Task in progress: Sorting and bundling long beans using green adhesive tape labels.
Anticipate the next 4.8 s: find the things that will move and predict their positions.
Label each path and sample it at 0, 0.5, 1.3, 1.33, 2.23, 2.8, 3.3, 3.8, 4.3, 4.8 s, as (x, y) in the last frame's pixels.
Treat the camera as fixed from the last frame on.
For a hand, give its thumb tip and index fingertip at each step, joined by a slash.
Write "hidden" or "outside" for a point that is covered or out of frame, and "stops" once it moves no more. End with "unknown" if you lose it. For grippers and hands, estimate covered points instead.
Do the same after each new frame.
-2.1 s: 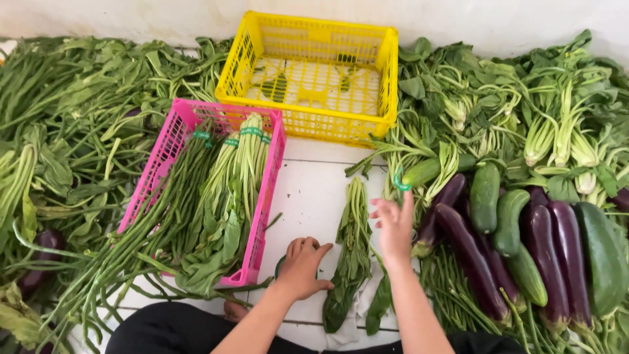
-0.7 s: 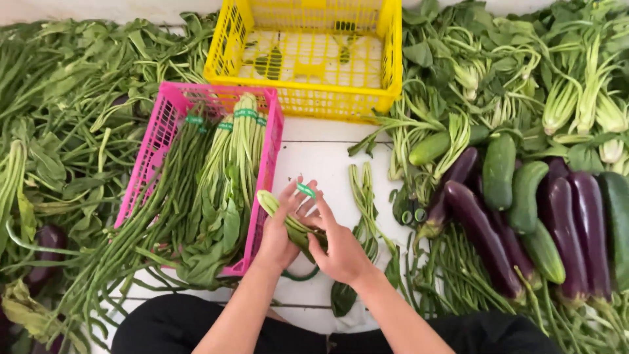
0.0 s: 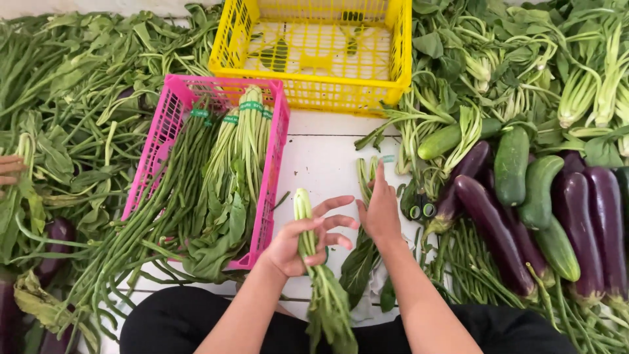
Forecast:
bunch of leafy greens: (322, 275) (327, 263) (317, 260) (317, 260) (324, 257) (319, 243) (315, 231) (322, 254) (332, 247) (327, 264)
green printed tape label: (387, 159) (399, 170) (323, 206) (322, 206) (387, 170) (358, 167) (341, 168) (356, 178) (362, 170) (336, 170)
left hand: (321, 218)/(346, 197) (307, 200)/(325, 190) (290, 201)/(315, 210) (290, 200)/(313, 209) (287, 200)/(313, 201) (286, 191)/(301, 182) (296, 186)/(295, 177) (314, 209)/(311, 193) (334, 231)/(320, 189) (330, 242)/(343, 230)
right hand: (360, 202)/(384, 164) (376, 204)/(404, 169) (319, 245)/(329, 201) (321, 245)/(332, 201) (376, 204)/(398, 174) (337, 212)/(367, 170) (321, 215)/(349, 175) (318, 217)/(358, 173) (321, 215)/(370, 174) (326, 232)/(340, 168)

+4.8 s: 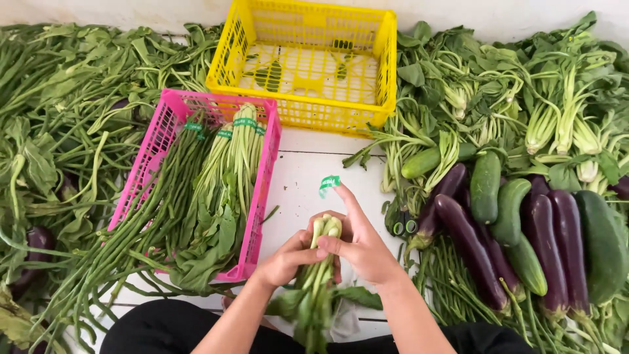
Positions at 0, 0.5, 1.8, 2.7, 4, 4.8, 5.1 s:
bunch of leafy greens: (318, 275) (323, 273) (316, 271) (316, 269) (319, 269) (321, 283) (319, 290)
green printed tape label: (329, 183) (364, 173) (290, 211) (316, 221) (314, 228) (315, 232) (315, 240)
left hand: (322, 254)/(334, 242) (320, 232)/(333, 233) (291, 221)/(321, 215) (292, 208)/(312, 230) (303, 216)/(317, 238) (309, 223)/(322, 247) (310, 224)/(322, 258)
right hand: (319, 241)/(333, 181) (334, 225)/(371, 169) (315, 233)/(307, 205) (331, 225)/(326, 221) (326, 225)/(326, 220) (325, 225)/(324, 220) (325, 230)/(324, 220)

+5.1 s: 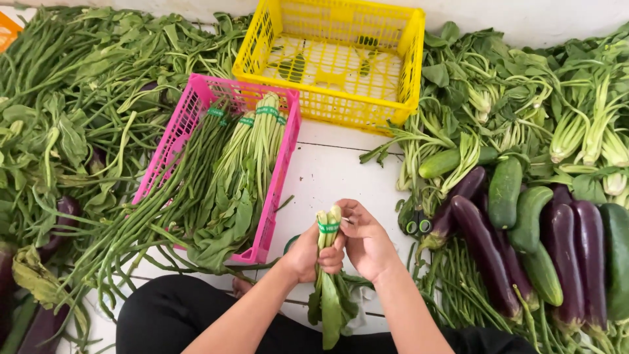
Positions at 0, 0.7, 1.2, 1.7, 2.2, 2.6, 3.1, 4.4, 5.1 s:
bunch of leafy greens: (330, 275) (298, 241) (280, 172) (232, 174) (228, 174) (234, 175) (227, 167) (234, 163) (234, 163)
green printed tape label: (328, 227) (286, 189) (305, 78) (248, 110) (246, 110) (244, 110) (245, 110) (251, 107) (251, 107)
left hand: (324, 211)/(334, 245) (262, 187)/(296, 186) (261, 188)/(275, 179) (211, 195)/(206, 173) (216, 197)/(211, 176) (232, 192)/(217, 167) (240, 193)/(219, 161) (345, 248)/(357, 242) (340, 264)/(353, 261)
right hand: (339, 217)/(339, 207) (293, 251)/(301, 224) (275, 148)/(277, 143) (222, 150)/(248, 147) (224, 142)/(208, 138) (204, 148)/(213, 136) (215, 155)/(213, 135) (478, 254)/(487, 265) (498, 284)/(500, 281)

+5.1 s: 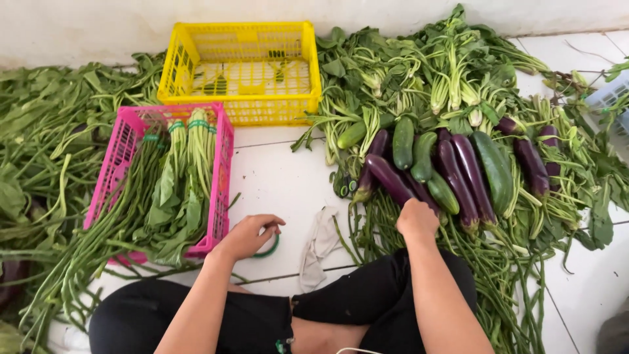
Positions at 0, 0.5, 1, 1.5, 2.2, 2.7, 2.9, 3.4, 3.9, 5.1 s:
long bean: hidden (334, 212) (269, 176) (275, 191) stops
left hand: (271, 230)/(283, 226) (293, 242)/(300, 227) (279, 222)/(282, 221) (271, 218)/(257, 196) (269, 237)/(267, 211) (284, 236)/(281, 212) (292, 237)/(290, 213) (299, 236)/(294, 211) (300, 238)/(295, 214) (281, 224)/(281, 200)
right hand: (406, 220)/(408, 219) (320, 189)/(322, 185) (246, 103)/(255, 104) (251, 153)/(261, 135) (357, 212)/(356, 202) (372, 226)/(377, 215) (379, 222)/(382, 209) (363, 219)/(366, 210) (375, 223)/(379, 214) (395, 217)/(397, 208)

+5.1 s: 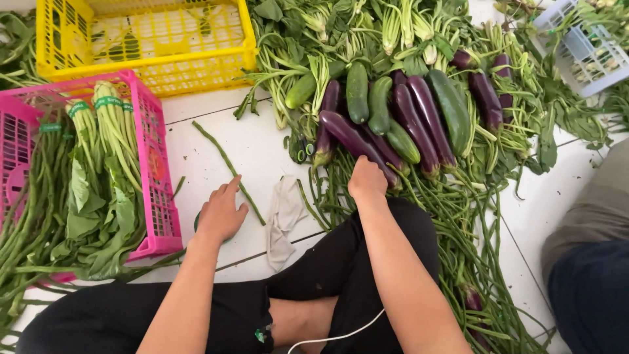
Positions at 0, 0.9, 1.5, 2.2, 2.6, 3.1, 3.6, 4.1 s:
long bean: hidden hidden hidden (374, 167) (278, 187) (253, 178) (256, 191) (237, 195)
left hand: (242, 207)/(236, 180) (236, 211)/(227, 185) (236, 207)/(232, 181) (236, 206)/(235, 180) (257, 219)/(261, 185) (263, 219)/(270, 227) (260, 219)/(250, 209) (239, 220)/(230, 206)
right hand: (362, 178)/(363, 167) (361, 177)/(360, 183) (370, 189)/(367, 195) (369, 173)/(367, 169) (242, 138)/(243, 129) (203, 76)/(198, 66) (225, 155)/(224, 147) (204, 158)/(206, 155)

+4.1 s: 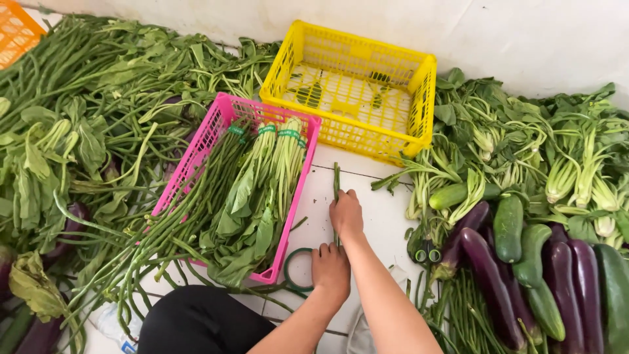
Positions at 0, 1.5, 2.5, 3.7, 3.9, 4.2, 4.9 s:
long bean: hidden hidden (401, 245) (367, 251) (361, 273) (339, 266) (347, 262)
left hand: (336, 274)/(335, 256) (372, 287)/(371, 285) (400, 310)/(413, 263) (388, 338)/outside (367, 335)/(345, 335) (340, 333)/(329, 332) (365, 290)/(342, 294)
right hand: (337, 203)/(338, 201) (493, 314)/(489, 321) (407, 173)/(406, 173) (416, 116)/(412, 115) (361, 181)/(359, 174) (341, 182)/(346, 171) (347, 183)/(355, 172)

